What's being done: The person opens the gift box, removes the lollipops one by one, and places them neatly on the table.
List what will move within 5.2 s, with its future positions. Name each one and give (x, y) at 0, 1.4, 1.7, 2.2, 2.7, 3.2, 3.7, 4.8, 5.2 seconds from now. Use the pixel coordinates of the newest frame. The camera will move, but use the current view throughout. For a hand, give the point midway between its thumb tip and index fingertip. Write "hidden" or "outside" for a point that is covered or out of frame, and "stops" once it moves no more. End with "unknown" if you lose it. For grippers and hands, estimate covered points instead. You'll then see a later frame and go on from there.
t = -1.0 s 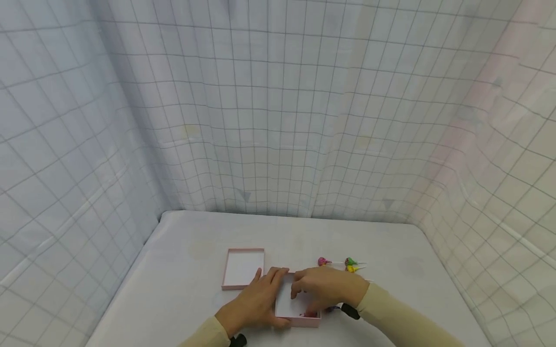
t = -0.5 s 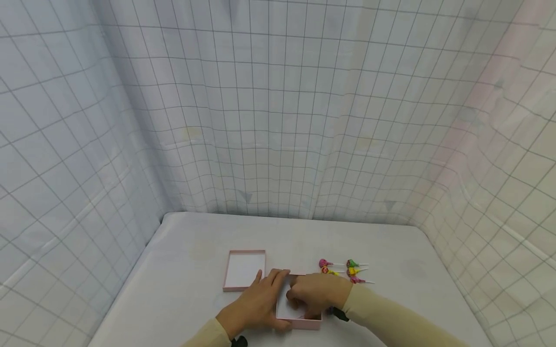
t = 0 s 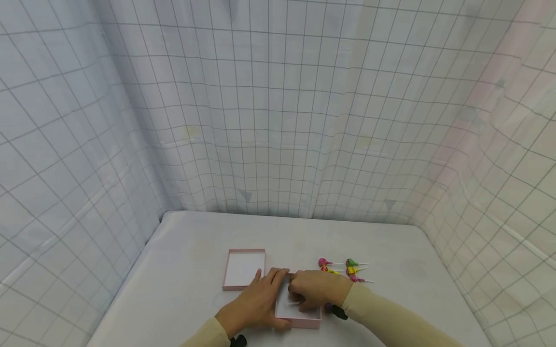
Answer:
pink-red lollipop with white stick: (299, 305) (301, 285) (304, 281) (313, 278) (323, 274) (330, 276) (336, 277) (350, 281) (352, 284)
right hand: (290, 305) (291, 289) (294, 286) (300, 280) (308, 276) (317, 276) (324, 277) (339, 282) (341, 285)

